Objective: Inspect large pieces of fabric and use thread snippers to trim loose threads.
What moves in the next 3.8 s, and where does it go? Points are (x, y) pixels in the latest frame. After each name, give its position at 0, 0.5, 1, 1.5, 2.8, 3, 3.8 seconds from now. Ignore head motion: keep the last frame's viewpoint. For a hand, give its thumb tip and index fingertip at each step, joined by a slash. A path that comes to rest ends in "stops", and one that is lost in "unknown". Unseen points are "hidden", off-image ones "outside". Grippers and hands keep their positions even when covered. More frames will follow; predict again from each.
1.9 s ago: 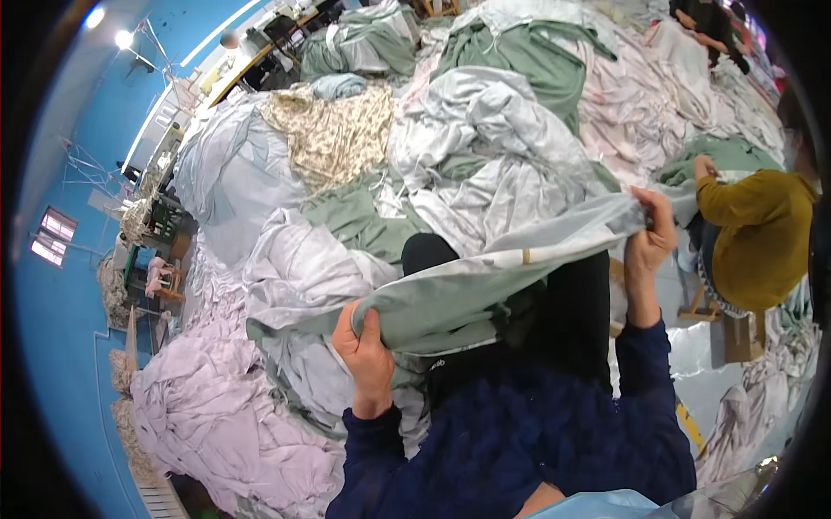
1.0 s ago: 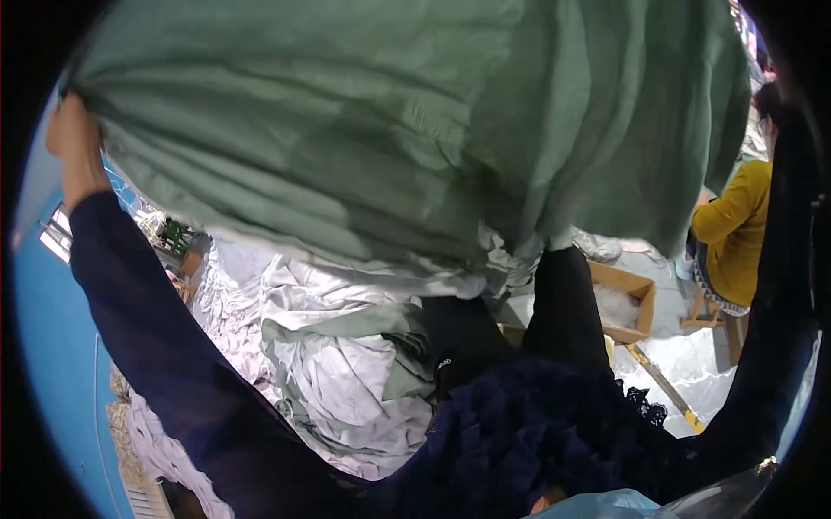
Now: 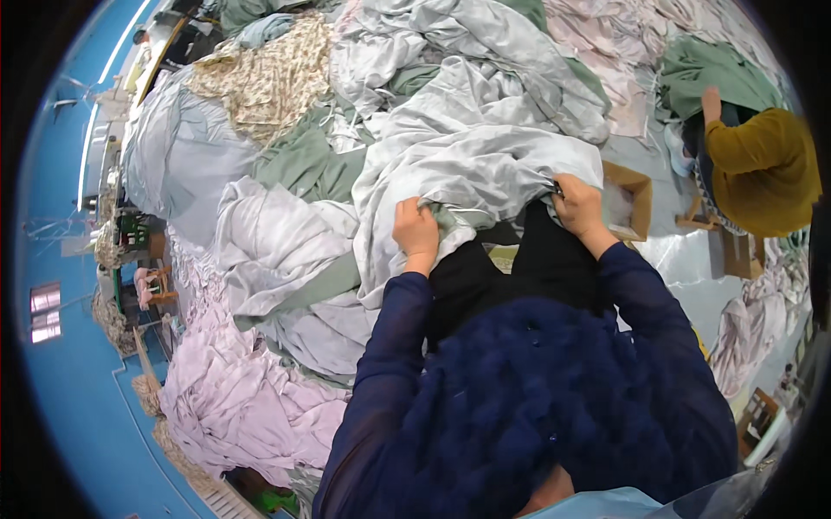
green and white fabric sheet: (467, 156) (473, 152) (461, 164) (441, 173) (476, 181) (480, 181) (488, 180)
left hand: (421, 207)/(418, 201) (422, 200)/(418, 194) (413, 207)/(407, 202) (332, 245)/(327, 237) (453, 227)/(457, 222) (450, 229)/(453, 224) (444, 229)/(446, 226)
right hand: (556, 196)/(555, 181) (556, 191)/(557, 177) (550, 184)/(551, 170) (563, 193)/(564, 182) (563, 261)/(562, 256) (552, 295)/(549, 287) (587, 271)/(588, 277)

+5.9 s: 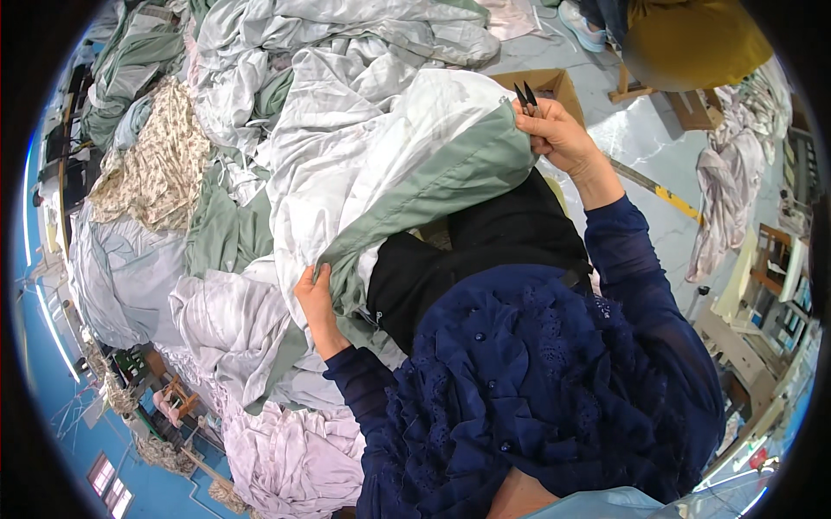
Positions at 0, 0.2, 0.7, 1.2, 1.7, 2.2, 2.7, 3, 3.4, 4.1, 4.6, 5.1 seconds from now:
green and white fabric sheet: (383, 156) (383, 155) (355, 161) (328, 179) (305, 231) (307, 260) (308, 200) (306, 184) (300, 214) (293, 232) (308, 195) (331, 165)
black thread snippers: (527, 100) (530, 100) (482, 147) (445, 159) (390, 182) (382, 184) (375, 249) (375, 244) (381, 217) (391, 131) (445, 65) (491, 53)
left hand: (325, 265)/(327, 263) (325, 263)/(327, 262) (449, 182)/(441, 168) (297, 240)/(304, 235) (246, 357)/(239, 346) (224, 441)/(224, 427) (355, 278)/(322, 257) (368, 269)/(363, 255) (278, 364)/(274, 356) (248, 423)/(256, 420) (256, 425)/(260, 419) (257, 405)/(255, 400)
right hand: (514, 118)/(512, 114) (516, 119)/(513, 115) (466, 167)/(463, 166) (427, 191)/(416, 171) (388, 192)/(386, 182) (377, 202)/(383, 196) (372, 255)/(371, 247) (375, 261)/(375, 251) (376, 236)/(372, 222) (391, 129)/(382, 123) (439, 61)/(436, 58) (475, 65)/(470, 60)

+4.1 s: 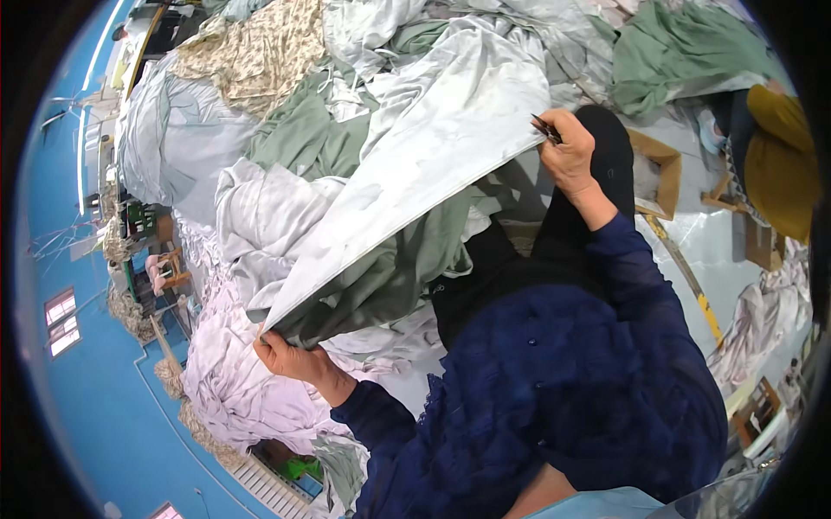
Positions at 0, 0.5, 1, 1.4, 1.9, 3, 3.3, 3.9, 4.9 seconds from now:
green and white fabric sheet: (422, 169) (457, 143) (483, 128) (486, 131) (494, 137) (428, 146) (450, 167) (467, 142) (462, 144)
black thread snippers: (547, 130) (617, 103) (655, 117) (653, 122) (652, 141) (595, 97) (544, 67) (657, 13) (642, 29)
left hand: (259, 331)/(270, 331) (262, 335)/(269, 331) (268, 315)/(269, 308) (275, 303)/(277, 298) (281, 306)/(285, 304) (226, 243)/(222, 233) outside/(423, 11) (438, 208)/(422, 202) (388, 224)/(389, 222)
right hand: (546, 128)/(543, 119) (613, 97)/(613, 93) (639, 118)/(636, 111) (633, 123)/(632, 126) (634, 143)/(632, 142) outside (490, 80)/outside (627, 15)/(638, 20) (621, 22)/(622, 26)

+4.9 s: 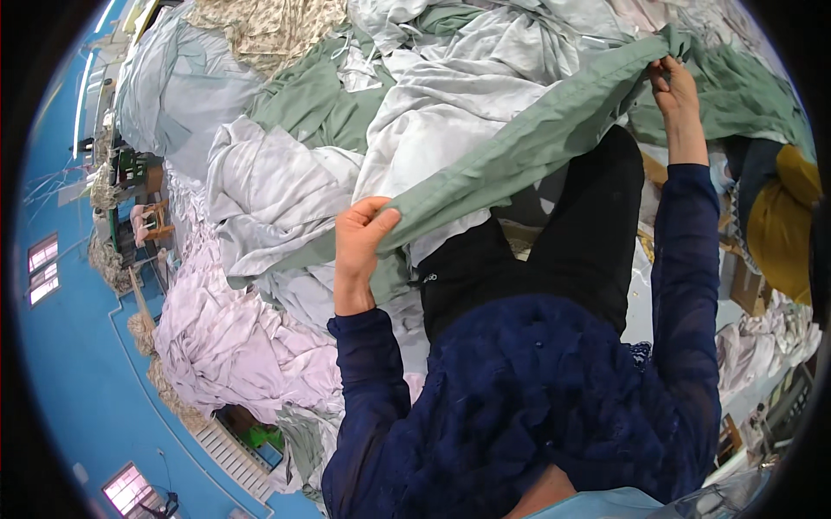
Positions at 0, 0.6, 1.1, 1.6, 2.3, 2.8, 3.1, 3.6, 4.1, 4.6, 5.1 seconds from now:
green and white fabric sheet: (480, 136) (442, 160) (448, 149) (454, 152) stops
black thread snippers: (679, 61) (495, 179) (475, 186) (486, 188) (480, 189) (477, 189) (477, 189) (483, 187) (477, 187) (496, 182) (496, 169)
left hand: (389, 206)/(390, 204) (383, 241)/(383, 241) (437, 184)/(427, 181) (457, 189)/(461, 187) (459, 189)/(461, 187) (460, 189)/(462, 186) (460, 189)/(462, 186) (461, 188)/(463, 184) (462, 188)/(464, 184) (462, 189)/(465, 184) (465, 194)/(469, 190)
right hand: (660, 50)/(660, 53) (480, 183)/(473, 172) (459, 194)/(457, 178) (481, 193)/(479, 171) (479, 197)/(477, 180) (477, 197)/(477, 183) (479, 195)/(479, 184) (484, 194)/(480, 178) (478, 193)/(478, 180) (490, 184)/(487, 169) (480, 169)/(479, 163)

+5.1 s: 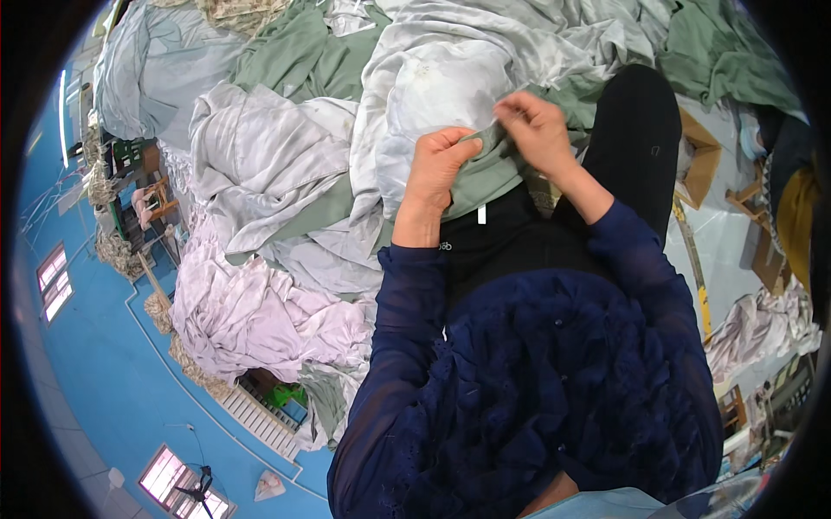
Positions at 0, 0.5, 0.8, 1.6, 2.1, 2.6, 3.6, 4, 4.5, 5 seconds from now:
green and white fabric sheet: (461, 97) (463, 98) (467, 95) (471, 102) (469, 101) (472, 107) (496, 115) (525, 91) (557, 109) (522, 112)
black thread snippers: (514, 114) (536, 101) (520, 122) (533, 155) (556, 147) (563, 149) (655, 117) (756, 124) (779, 170) hidden
left hand: (478, 144)/(483, 139) (479, 144)/(484, 139) (484, 151)/(489, 144) (504, 159)/(509, 153) (504, 157)/(507, 150) (501, 193)/(502, 186) (471, 216)/(472, 220) (454, 177)/(458, 177) (423, 170)/(420, 173) (391, 182)/(379, 176)
right hand: (494, 114)/(493, 107) (523, 101)/(519, 93) (508, 141)/(503, 125) (519, 159)/(522, 150) (540, 143)/(544, 138) (547, 154)/(546, 144) (626, 107)/(638, 111) (726, 97)/(736, 105) (767, 143)/(772, 151) (744, 143)/(748, 147)

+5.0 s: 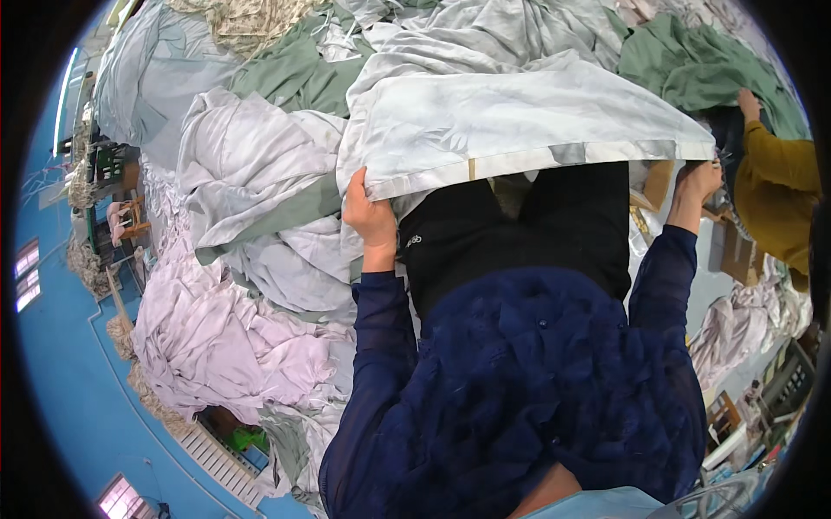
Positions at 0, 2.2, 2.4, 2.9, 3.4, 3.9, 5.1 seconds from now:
green and white fabric sheet: (500, 117) (480, 130) (486, 130) (499, 131) (513, 123) (510, 128) (510, 117)
black thread snippers: hidden (461, 184) (488, 165) (672, 147) (630, 154) (584, 164) (685, 139)
left hand: (375, 175)/(364, 167) (399, 192)/(388, 182) unknown
right hand: (704, 142)/(708, 146) (459, 189)/(461, 180) (475, 168)/(482, 166) (653, 143)/(652, 146) (664, 177)/(661, 164) (595, 181)/(588, 151) (667, 139)/(671, 141)

